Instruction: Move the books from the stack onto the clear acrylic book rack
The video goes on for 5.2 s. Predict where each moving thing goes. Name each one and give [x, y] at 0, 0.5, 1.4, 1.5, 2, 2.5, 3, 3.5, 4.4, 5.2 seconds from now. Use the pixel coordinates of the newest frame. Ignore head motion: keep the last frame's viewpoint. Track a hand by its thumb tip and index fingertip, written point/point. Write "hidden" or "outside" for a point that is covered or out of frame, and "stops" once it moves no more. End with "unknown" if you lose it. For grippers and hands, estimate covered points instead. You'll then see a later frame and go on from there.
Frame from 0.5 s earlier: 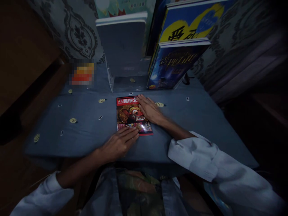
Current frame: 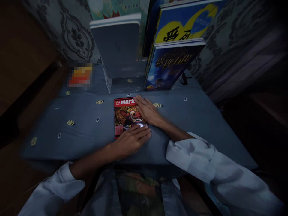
red book with mask cover: [130, 117] [131, 117] [132, 117] [132, 118] [131, 117] [131, 116] [131, 116] [131, 111] [133, 121] [133, 121]
left hand: [144, 141]/[152, 136] [120, 110]/[123, 104] [119, 110]/[119, 100] [119, 111]/[119, 101] [119, 111]/[120, 102] [118, 111]/[118, 102] [121, 114]/[121, 107] [122, 115]/[123, 105] [116, 120]/[128, 115] [115, 121]/[128, 115]
right hand: [137, 107]/[132, 99] [137, 107]/[131, 100] [136, 106]/[133, 98] [137, 106]/[135, 99] [138, 127]/[136, 109] [140, 138]/[139, 113] [140, 138]/[140, 113] [145, 122]/[144, 106] [149, 116]/[140, 117] [134, 108]/[128, 101]

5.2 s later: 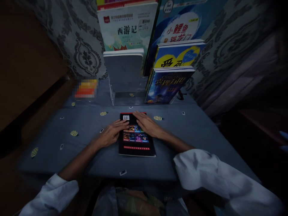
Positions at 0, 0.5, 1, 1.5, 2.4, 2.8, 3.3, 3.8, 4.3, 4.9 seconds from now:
red book with mask cover: [136, 133] [136, 133] [136, 133] [135, 134] [140, 146] [139, 120] [135, 92] [124, 64] [126, 70] [124, 73]
left hand: [118, 133]/[131, 127] [117, 131]/[129, 122] [118, 151]/[130, 142] [123, 165]/[129, 144] [123, 168]/[132, 154] [121, 118]/[125, 117] [117, 92]/[119, 89] [108, 63]/[111, 64] [112, 67]/[108, 63] [111, 72]/[108, 63]
right hand: [137, 121]/[130, 114] [141, 124]/[137, 115] [140, 125]/[137, 114] [146, 158]/[137, 143] [164, 164]/[154, 154] [153, 124]/[148, 122] [149, 100]/[147, 102] [140, 68]/[137, 69] [140, 77]/[137, 69] [139, 82]/[134, 76]

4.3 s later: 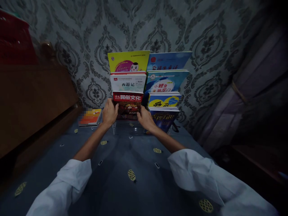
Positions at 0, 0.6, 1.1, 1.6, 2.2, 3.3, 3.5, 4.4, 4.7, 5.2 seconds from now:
orange and yellow book: [90, 117] [90, 117] [90, 117] [90, 117] [91, 117] [92, 135] [94, 147] [116, 169] [126, 168] [126, 167]
left hand: [117, 104]/[114, 101] [115, 107]/[113, 101] [116, 106]/[115, 93] [95, 122]/[93, 122] [96, 123]/[95, 123] [90, 146]/[90, 145] [96, 147]/[98, 146] [110, 158]/[109, 145] [122, 159]/[119, 147] [128, 157]/[127, 145]
right hand: [138, 112]/[136, 106] [137, 116]/[134, 111] [137, 117]/[134, 110] [136, 137]/[133, 127] [135, 151]/[130, 142] [134, 152]/[128, 147] [133, 152]/[128, 148] [134, 151]/[128, 146] [139, 149]/[133, 143] [141, 148]/[136, 140]

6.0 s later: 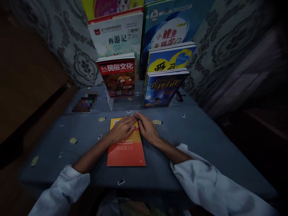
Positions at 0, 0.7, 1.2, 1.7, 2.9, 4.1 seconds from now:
orange and yellow book: [126, 140] [125, 140] [125, 139] [125, 139] [125, 140] [127, 161]
left hand: [135, 127]/[139, 120] [126, 130]/[130, 122] [134, 168]/[146, 158] [116, 128]/[121, 120] [115, 126]/[119, 119] [119, 169]/[122, 148]
right hand: [139, 121]/[133, 113] [137, 122]/[131, 115] [133, 126]/[130, 118] [131, 126]/[126, 123] [126, 136]/[121, 127] [142, 199]/[131, 164]

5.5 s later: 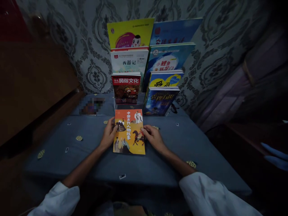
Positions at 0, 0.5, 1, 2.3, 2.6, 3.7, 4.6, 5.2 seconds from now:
left hand: [117, 125]/[117, 117] [121, 128]/[121, 120] [132, 123]/[134, 119] [137, 146]/[146, 143] [132, 138]/[139, 134] [116, 155]/[126, 148] [132, 140]/[137, 141] [124, 134]/[127, 126]
right hand: [141, 128]/[140, 131] [140, 132]/[137, 126] [141, 132]/[137, 126] [145, 129]/[141, 123] [143, 131]/[139, 125] [140, 134]/[136, 128] [133, 138]/[125, 133] [134, 122]/[130, 118]

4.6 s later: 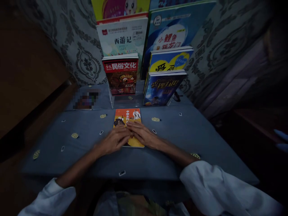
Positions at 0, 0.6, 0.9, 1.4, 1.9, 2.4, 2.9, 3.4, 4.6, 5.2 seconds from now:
orange and yellow book: [128, 127] [129, 128] [125, 127] [121, 122] [122, 121] [121, 122] [126, 127] stops
left hand: [130, 137]/[136, 136] [122, 129]/[125, 120] [125, 122]/[130, 119] [135, 135]/[134, 122] [134, 126]/[132, 126] [120, 122]/[121, 118] [120, 147]/[116, 138] [141, 146]/[140, 134] [137, 120]/[139, 115] [117, 120]/[118, 114]
right hand: [132, 133]/[123, 128] [132, 115]/[129, 110] [140, 124]/[138, 120] [145, 131]/[137, 127] [149, 129]/[142, 123] [142, 135]/[134, 129] [139, 120]/[134, 116] [139, 123]/[132, 117] [143, 141]/[137, 128] [133, 133]/[126, 125]

